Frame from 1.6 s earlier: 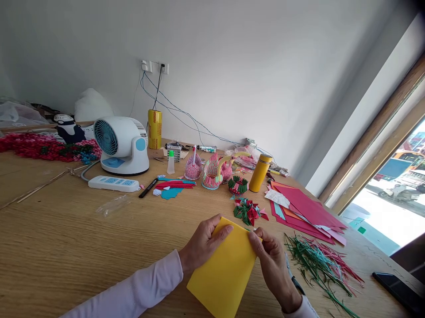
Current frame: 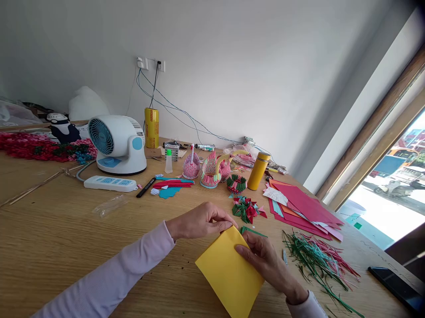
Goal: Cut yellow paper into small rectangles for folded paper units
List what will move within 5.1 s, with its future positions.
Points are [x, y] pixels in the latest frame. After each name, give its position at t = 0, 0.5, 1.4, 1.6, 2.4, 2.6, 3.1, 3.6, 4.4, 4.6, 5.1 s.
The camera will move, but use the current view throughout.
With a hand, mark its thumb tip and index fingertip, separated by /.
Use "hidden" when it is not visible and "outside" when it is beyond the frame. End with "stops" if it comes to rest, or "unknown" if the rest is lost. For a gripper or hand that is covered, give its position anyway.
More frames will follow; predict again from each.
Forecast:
yellow paper sheet: [230, 270] [230, 272] [235, 273] [236, 276] [225, 235] [223, 238] [223, 261] [221, 239] [227, 240] [228, 241] [231, 249]
left hand: [232, 227]/[239, 231] [236, 224]/[233, 234] [240, 226]/[230, 239] [240, 226]/[229, 239] [217, 200]/[211, 210] [213, 205]/[204, 216] [220, 229]/[216, 243] [212, 222]/[209, 235] [213, 229]/[217, 235] [213, 231]/[218, 232] [217, 235]/[222, 239]

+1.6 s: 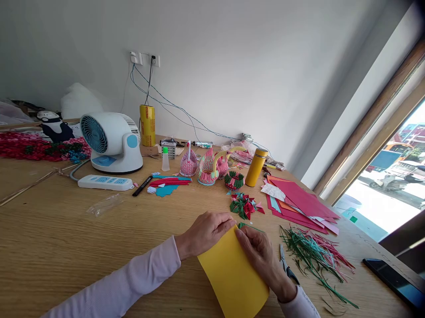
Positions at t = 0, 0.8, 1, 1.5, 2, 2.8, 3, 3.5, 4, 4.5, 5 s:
yellow paper sheet: [233, 272] [222, 232] [220, 235] [220, 258] [218, 236] [224, 236] [225, 237] [227, 245] [222, 249] [222, 239] [227, 250]
left hand: [237, 222]/[226, 236] [213, 197]/[208, 207] [209, 202]/[201, 213] [216, 226]/[212, 240] [209, 220]/[206, 233] [209, 227]/[214, 232] [210, 228]/[215, 229] [214, 232]/[219, 236] [209, 229]/[208, 232] [214, 234]/[218, 235] [211, 236]/[217, 238]
right hand: [237, 232]/[241, 250] [251, 218]/[248, 232] [241, 224]/[234, 224] [244, 221]/[237, 231] [228, 235]/[221, 232] [235, 232]/[229, 224] [234, 231]/[232, 228] [233, 235]/[227, 230] [233, 240]/[235, 243] [228, 239]/[220, 234] [233, 243]/[235, 241]

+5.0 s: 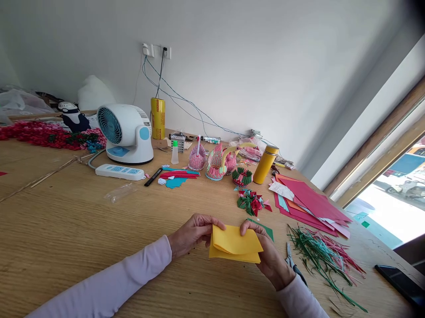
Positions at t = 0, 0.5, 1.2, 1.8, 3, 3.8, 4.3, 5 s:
yellow paper sheet: [235, 243] [232, 241] [227, 224] [228, 214] [227, 223] [223, 211] [224, 212] [227, 217]
left hand: [220, 228]/[225, 230] [216, 227]/[217, 228] [217, 227]/[213, 218] [222, 220]/[229, 225] [220, 217]/[218, 218] [218, 218]/[220, 211] [219, 219]/[219, 214] [221, 223]/[221, 216]
right hand: [241, 237]/[244, 235] [242, 240]/[244, 237] [247, 223]/[243, 206] [232, 225]/[235, 215] [237, 235]/[242, 244] [236, 228]/[241, 225] [238, 227]/[241, 236] [242, 219]/[245, 227]

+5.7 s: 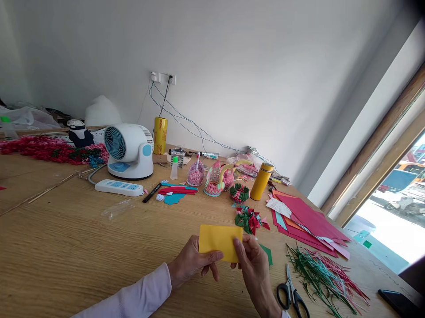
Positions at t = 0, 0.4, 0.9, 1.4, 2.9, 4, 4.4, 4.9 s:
yellow paper sheet: [220, 242] [221, 243] [224, 245] [221, 241] [220, 261] [224, 247] [223, 252] [215, 267]
left hand: [225, 255]/[227, 256] [225, 254]/[225, 259] [223, 257]/[218, 271] [220, 253]/[214, 267] [221, 250]/[219, 257] [207, 226]/[219, 241] [218, 246]/[220, 244] [220, 244]/[219, 255]
right hand: [236, 239]/[235, 241] [238, 239]/[239, 247] [236, 242]/[240, 257] [228, 247]/[232, 263] [234, 247]/[236, 260] [241, 252]/[233, 252] [245, 240]/[238, 235] [228, 248]/[227, 259]

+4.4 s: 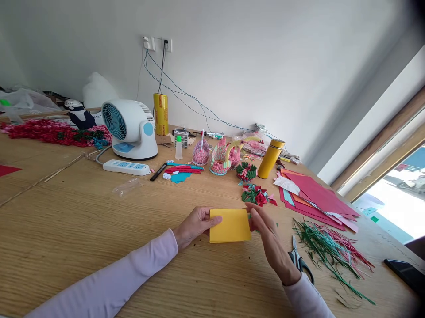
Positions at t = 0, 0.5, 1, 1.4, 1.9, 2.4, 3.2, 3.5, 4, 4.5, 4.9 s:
yellow paper sheet: [230, 225] [223, 238] [221, 245] [230, 229] [229, 225] [231, 218] [221, 204] [222, 204] [234, 228] [217, 197] [226, 207]
left hand: [224, 219]/[227, 218] [227, 218]/[226, 227] [231, 225]/[225, 228] [217, 204]/[218, 213] [224, 218]/[222, 215] [225, 209]/[226, 218] [220, 206]/[222, 211] [221, 206]/[223, 211] [232, 226]/[233, 230] [215, 206]/[218, 205] [221, 212]/[228, 211]
right hand: [252, 215]/[245, 210] [234, 221]/[234, 231] [231, 225]/[232, 236] [241, 217]/[241, 226] [238, 218]/[240, 233] [239, 215]/[241, 229] [234, 219]/[233, 232] [233, 218]/[233, 233] [243, 209]/[236, 219] [285, 244]/[293, 252] [239, 231]/[235, 218]

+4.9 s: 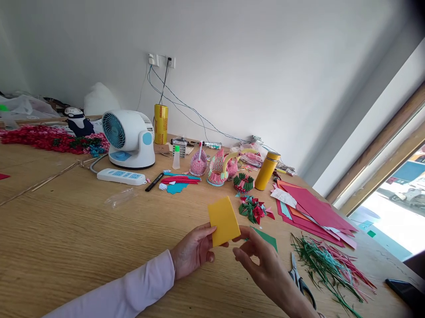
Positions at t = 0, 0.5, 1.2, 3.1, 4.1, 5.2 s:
yellow paper sheet: [224, 221] [225, 222] [216, 242] [222, 236] [222, 245] [222, 250]
black-handled scissors: [297, 278] [297, 278] [297, 278] [252, 292] [247, 285] [245, 293]
left hand: [218, 227]/[225, 225] [216, 224]/[229, 228] [205, 209]/[211, 221] [216, 220]/[223, 220] [223, 236]/[228, 224] [222, 244]/[230, 227]
right hand: [237, 248]/[233, 234] [227, 245]/[226, 234] [252, 247]/[238, 240] [271, 316]/[253, 292] [256, 296]/[247, 288] [254, 308]/[246, 303]

